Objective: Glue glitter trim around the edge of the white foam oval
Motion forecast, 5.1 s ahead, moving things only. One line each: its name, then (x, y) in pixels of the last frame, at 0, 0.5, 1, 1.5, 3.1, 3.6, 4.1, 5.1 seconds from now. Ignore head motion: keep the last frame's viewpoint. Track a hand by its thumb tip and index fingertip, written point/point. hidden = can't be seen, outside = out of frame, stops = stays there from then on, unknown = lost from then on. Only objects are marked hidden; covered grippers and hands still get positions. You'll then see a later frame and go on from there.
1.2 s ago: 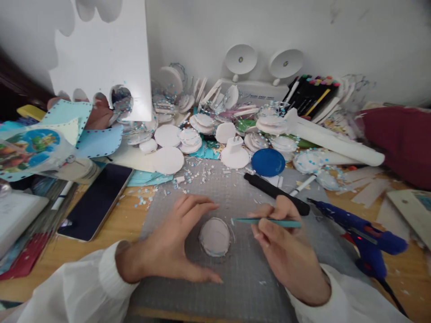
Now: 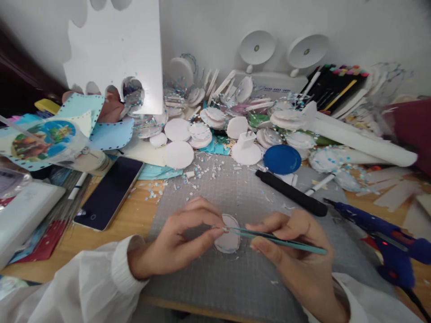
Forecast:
teal tweezers: (277, 240) (276, 239) (275, 237) (267, 231) (201, 274) (202, 272) stops
blue hot glue gun: (389, 237) (389, 237) (389, 237) (389, 237) (389, 237) (377, 228) (360, 214) (288, 218)
tiny pale blue glitter piece: (224, 229) (226, 231) (226, 233) (219, 222) (210, 214) (214, 216) (218, 218) (220, 220)
left hand: (220, 232)/(230, 233) (221, 234)/(231, 235) (223, 235)/(232, 237) (224, 247)/(231, 228) (216, 247)/(189, 259) (218, 248)/(192, 256) (215, 247)/(193, 254) (216, 251)/(195, 256)

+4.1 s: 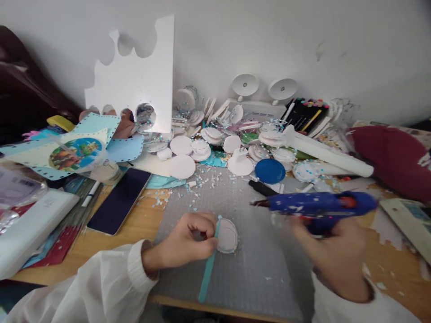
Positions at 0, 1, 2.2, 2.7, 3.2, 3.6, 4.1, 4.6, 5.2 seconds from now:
white foam oval with wire trim: (226, 236) (226, 236) (226, 236) (226, 236) (226, 236) (226, 236) (226, 236) (224, 226) (222, 227)
teal tweezers: (210, 260) (211, 262) (211, 262) (214, 258) (232, 277) (263, 289) (300, 216) (283, 213) (273, 220)
blue hot glue gun: (320, 207) (274, 215) (274, 218) (373, 217) (358, 229) stops
tiny pale blue glitter piece: (220, 217) (222, 219) (222, 221) (218, 214) (223, 216) (231, 218) (240, 220) (248, 222) (238, 232)
left hand: (218, 241)/(201, 247) (219, 245)/(202, 248) (218, 246)/(202, 250) (220, 239)/(203, 249) (233, 242)/(218, 267) (252, 250)/(243, 276) (241, 269)/(247, 214) (223, 252)/(224, 204) (220, 251)/(222, 200)
right hand: (296, 213)/(311, 228) (263, 219)/(275, 240) (262, 222)/(273, 233) (339, 218)/(356, 219) (373, 257)/(385, 253) (264, 274)/(249, 268) (278, 207)/(277, 206) (282, 207)/(279, 211) (267, 217)/(267, 220)

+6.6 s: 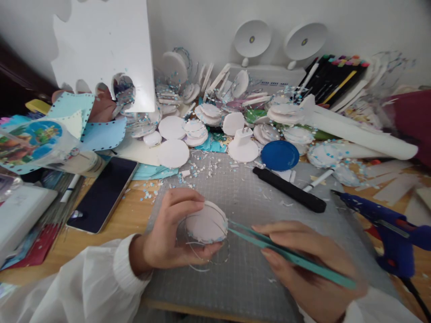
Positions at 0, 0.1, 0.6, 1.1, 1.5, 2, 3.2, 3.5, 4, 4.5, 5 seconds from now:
white foam oval with wire trim: (206, 223) (206, 224) (205, 231) (205, 232) (206, 233) (218, 243) (221, 283) (213, 230) (215, 224) stops
teal tweezers: (291, 256) (287, 263) (266, 225) (263, 222) (262, 226) (278, 191) (226, 187) (279, 197) (277, 222) (270, 236) (268, 227)
left hand: (216, 240)/(207, 206) (217, 241)/(207, 207) (216, 252)/(205, 212) (218, 256)/(207, 209) (213, 257)/(204, 206) (213, 269)/(225, 211) outside/(240, 259) (207, 254)/(224, 211) (217, 245)/(220, 223) (216, 234)/(223, 234) (217, 231)/(221, 231)
right hand: (261, 248)/(269, 240) (258, 253)/(264, 246) (255, 220)/(261, 225) (258, 215)/(262, 224) (257, 218)/(263, 227) (271, 187)/(274, 189) (217, 188)/(227, 190) (272, 194)/(285, 197) (269, 224)/(286, 226) (255, 239)/(275, 242) (260, 230)/(276, 228)

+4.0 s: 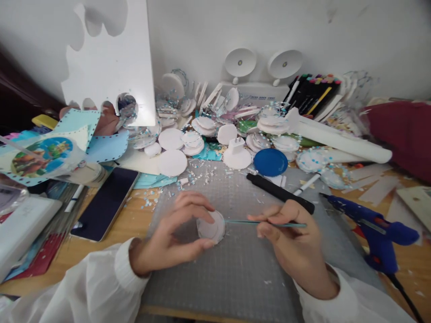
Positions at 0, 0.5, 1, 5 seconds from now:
teal tweezers: (266, 223) (259, 235) (259, 228) (179, 275)
blue hot glue gun: (374, 227) (374, 227) (374, 227) (417, 216)
tiny pale blue glitter piece: hidden (214, 232) (213, 229) (204, 224)
left hand: (214, 246)/(216, 225) (212, 236)/(218, 235) (213, 234)/(217, 233) (204, 243)/(186, 266)
right hand: (259, 225)/(274, 226) (247, 239)/(263, 240) (252, 231)/(265, 228) (356, 222)/(410, 258)

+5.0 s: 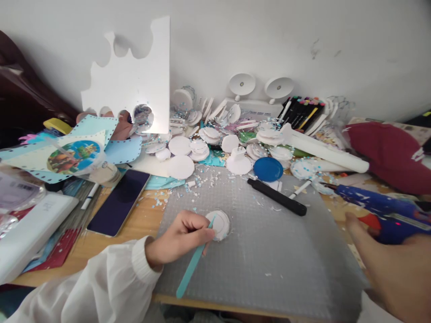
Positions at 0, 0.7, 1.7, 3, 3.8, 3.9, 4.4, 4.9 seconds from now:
teal tweezers: (195, 258) (200, 258) (198, 258) (203, 254) (286, 212) (289, 197) (273, 208) (264, 215)
blue hot glue gun: (384, 211) (271, 215) (270, 215) (350, 221) stops
tiny pale blue glitter piece: (215, 217) (220, 221) (219, 222) (211, 210) (246, 197) (250, 195) (239, 219) (232, 231)
left hand: (217, 231)/(199, 253) (223, 235)/(198, 256) (221, 238)/(192, 246) (216, 224)/(212, 249) (219, 226)/(224, 215) (226, 248)/(231, 206) (221, 244)/(222, 201) (225, 259)/(220, 206)
right hand: (342, 220)/(382, 247) (259, 220)/(271, 237) (257, 218)/(269, 236) unknown

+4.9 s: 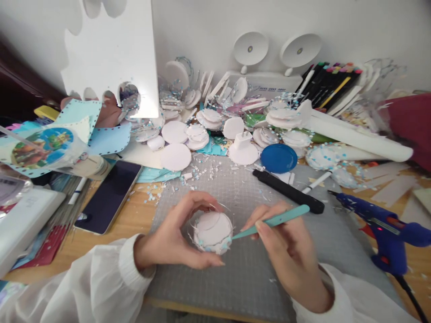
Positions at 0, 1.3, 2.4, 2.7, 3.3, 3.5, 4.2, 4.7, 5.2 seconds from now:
white foam oval with wire trim: (213, 232) (205, 228) (206, 229) (206, 230) (207, 231) (208, 230) (213, 237) (218, 264) (217, 275)
teal tweezers: (271, 222) (256, 217) (252, 222) (252, 221) (251, 218) (252, 218) (280, 192) (236, 188) (205, 189)
left hand: (220, 271)/(216, 207) (219, 271)/(201, 207) (220, 268)/(200, 213) (221, 269)/(200, 213) (221, 269)/(204, 217) (221, 268)/(204, 215) (219, 277)/(214, 217) (222, 315)/(235, 251) outside/(237, 259)
right hand: (260, 222)/(261, 229) (248, 216)/(252, 222) (245, 219)/(248, 223) (245, 220)/(247, 225) (243, 216)/(246, 223) (244, 215)/(247, 222) (271, 189)/(272, 192) (222, 190)/(229, 191) (195, 193)/(200, 195)

